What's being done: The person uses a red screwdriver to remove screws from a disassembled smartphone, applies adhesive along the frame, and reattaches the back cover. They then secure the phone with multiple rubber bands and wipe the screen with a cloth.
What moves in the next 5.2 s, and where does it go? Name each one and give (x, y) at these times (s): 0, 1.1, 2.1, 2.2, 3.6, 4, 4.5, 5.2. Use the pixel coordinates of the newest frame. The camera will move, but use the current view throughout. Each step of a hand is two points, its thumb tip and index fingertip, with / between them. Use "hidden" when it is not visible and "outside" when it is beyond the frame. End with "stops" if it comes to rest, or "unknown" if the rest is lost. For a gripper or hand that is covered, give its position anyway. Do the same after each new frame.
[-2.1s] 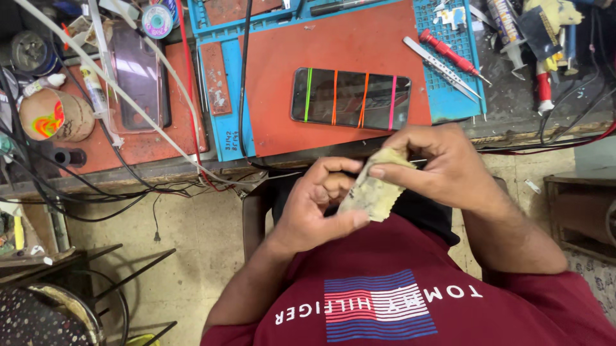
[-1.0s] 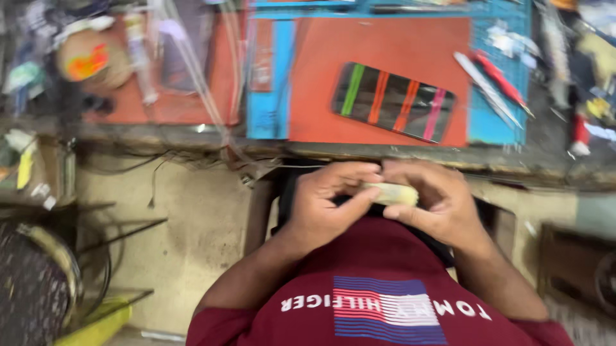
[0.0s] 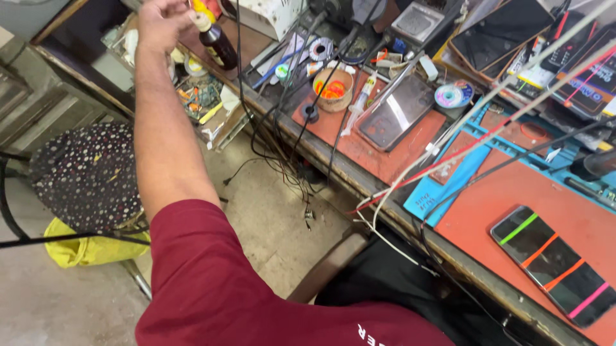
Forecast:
small pale yellow cloth: hidden outside (580, 290) (579, 291) (565, 290) (561, 290) (571, 292) (572, 293)
brown bottle with yellow nozzle: (212, 37) (279, 132) (539, 247) (540, 247) (553, 248) (558, 247) (557, 249) (565, 251)
left hand: (198, 10)/outside (264, 111)/(260, 81) (524, 244)/(573, 238) (522, 241)/(570, 239) (530, 234)/(575, 237) stops
right hand: (483, 275)/(484, 262) outside/(531, 341) (597, 303)/(591, 292) (596, 304)/(591, 292) (577, 301)/(576, 287) (575, 302)/(573, 287) (583, 302)/(579, 288) (581, 303)/(581, 289)

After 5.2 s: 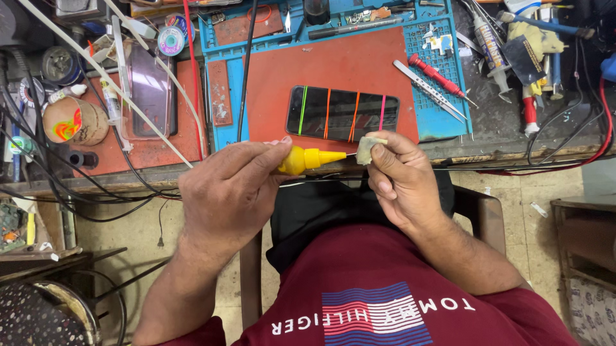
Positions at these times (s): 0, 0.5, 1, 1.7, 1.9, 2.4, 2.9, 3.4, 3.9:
small pale yellow cloth: (369, 149) (369, 143) (428, 127) (423, 138) (426, 147) (304, 132) (298, 128) (301, 137) (286, 130)
brown bottle with yellow nozzle: (292, 161) (294, 160) (147, 180) (101, 109) (123, 108) stops
left hand: (270, 162)/(288, 141) (281, 162)/(292, 135) (175, 175)/(134, 164) (128, 111)/(89, 101) (138, 127)/(67, 115) (293, 146)/(257, 67) (298, 144)/(252, 69) stops
right hand: (379, 151)/(371, 140) (378, 146)/(373, 134) (439, 126)/(434, 148) (436, 141)/(426, 141) (440, 148)/(434, 140) (314, 133)/(308, 121) (304, 124)/(291, 119) (321, 140)/(307, 133) (292, 125)/(277, 122)

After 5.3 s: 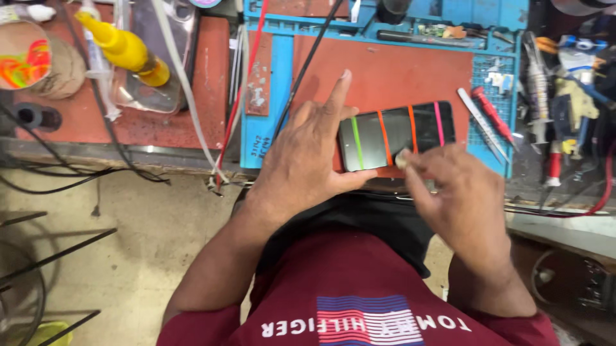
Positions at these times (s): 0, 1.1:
right hand: (400, 139)/(405, 132) (409, 169)/(411, 153)

